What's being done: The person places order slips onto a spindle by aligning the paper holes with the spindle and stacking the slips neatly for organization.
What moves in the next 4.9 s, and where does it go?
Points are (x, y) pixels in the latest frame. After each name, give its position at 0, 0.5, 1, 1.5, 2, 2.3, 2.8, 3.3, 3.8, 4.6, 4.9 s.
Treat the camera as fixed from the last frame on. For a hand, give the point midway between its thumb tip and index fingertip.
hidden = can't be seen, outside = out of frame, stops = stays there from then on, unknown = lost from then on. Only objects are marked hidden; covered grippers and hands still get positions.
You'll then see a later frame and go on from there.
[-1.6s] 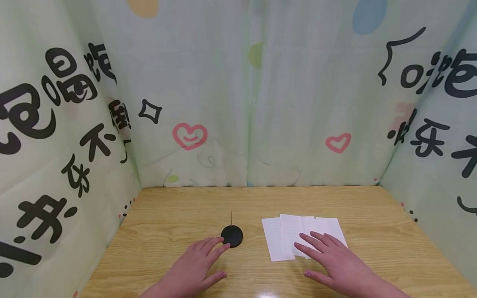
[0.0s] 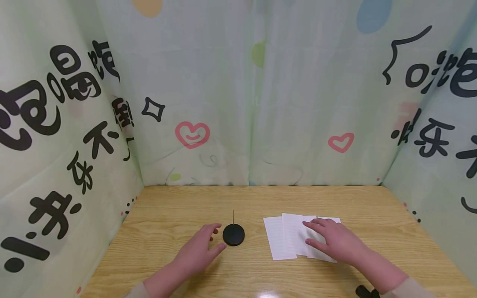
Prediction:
right hand: (309, 231) (308, 226) (310, 223) (307, 220) (303, 218) (303, 218) (300, 219) (300, 219) (301, 218) (302, 211) (303, 212)

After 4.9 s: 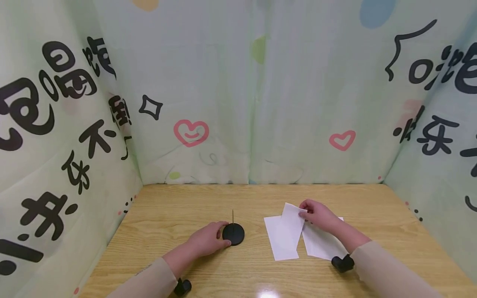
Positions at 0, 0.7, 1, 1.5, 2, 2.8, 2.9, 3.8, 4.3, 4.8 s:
white lined order slip: (291, 227) (288, 224) (288, 226) (287, 223) (285, 221) (279, 227) (278, 228) (268, 230) (262, 231) (253, 232)
right hand: (304, 211) (303, 206) (303, 207) (302, 207) (301, 203) (292, 203) (291, 204) (281, 204) (273, 206) (264, 205)

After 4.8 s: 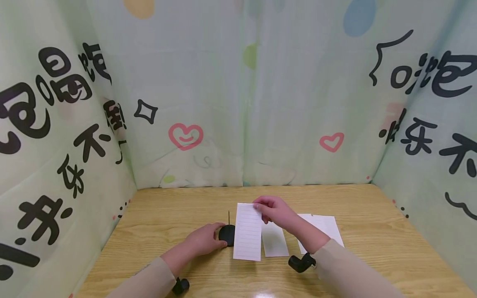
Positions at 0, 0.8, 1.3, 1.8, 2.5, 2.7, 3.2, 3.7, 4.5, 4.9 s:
white lined order slip: (248, 232) (239, 232) (238, 232) stops
left hand: (233, 232) (231, 232) (227, 221) (230, 207) stops
right hand: (259, 206) (249, 206) (247, 205) (246, 205) (245, 206) (245, 205) (245, 206) stops

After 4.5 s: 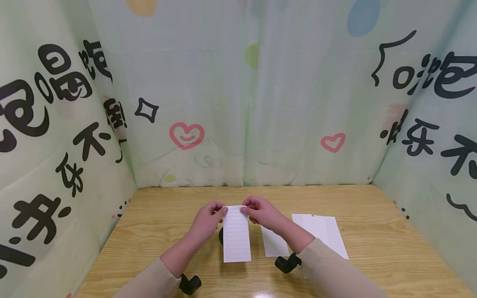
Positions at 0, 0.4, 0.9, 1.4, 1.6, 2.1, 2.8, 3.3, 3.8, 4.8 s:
white lined order slip: (236, 233) (236, 235) (236, 237) (238, 239) (239, 239) (239, 244) (240, 252) stops
left hand: (234, 207) (234, 208) (234, 211) (233, 213) (233, 215) (233, 220) (233, 227) (233, 230) stops
right hand: (247, 208) (247, 210) (248, 212) (247, 214) (248, 215) (248, 218) (248, 225) (249, 229) (250, 230) (255, 225)

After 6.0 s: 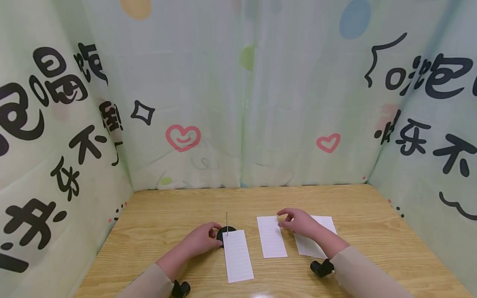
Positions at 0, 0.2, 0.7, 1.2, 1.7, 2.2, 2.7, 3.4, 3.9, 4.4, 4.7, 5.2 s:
white lined order slip: (272, 237) (272, 237) (272, 237) (273, 235) (275, 234) (277, 236) (276, 229) (274, 229) (273, 228) (271, 226) (269, 228) (264, 229)
right hand: (283, 219) (282, 219) (279, 220) (280, 221) (279, 222) (280, 217) (281, 212) (281, 209) (280, 208) (278, 206) (275, 206) (270, 206)

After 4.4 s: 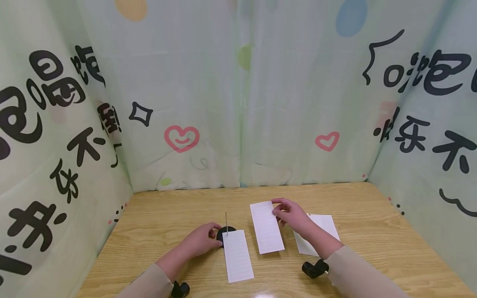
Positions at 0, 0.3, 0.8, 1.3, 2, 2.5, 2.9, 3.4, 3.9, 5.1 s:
white lined order slip: (267, 227) (264, 228) (259, 229) (254, 229) (246, 230) (241, 232) (240, 232) (239, 232) stops
left hand: (230, 234) (230, 234) (230, 234) (230, 235) (230, 234) (229, 234) (227, 230) (225, 211) (232, 209) (233, 210)
right hand: (277, 205) (274, 205) (270, 206) (265, 204) (257, 206) (252, 208) stops

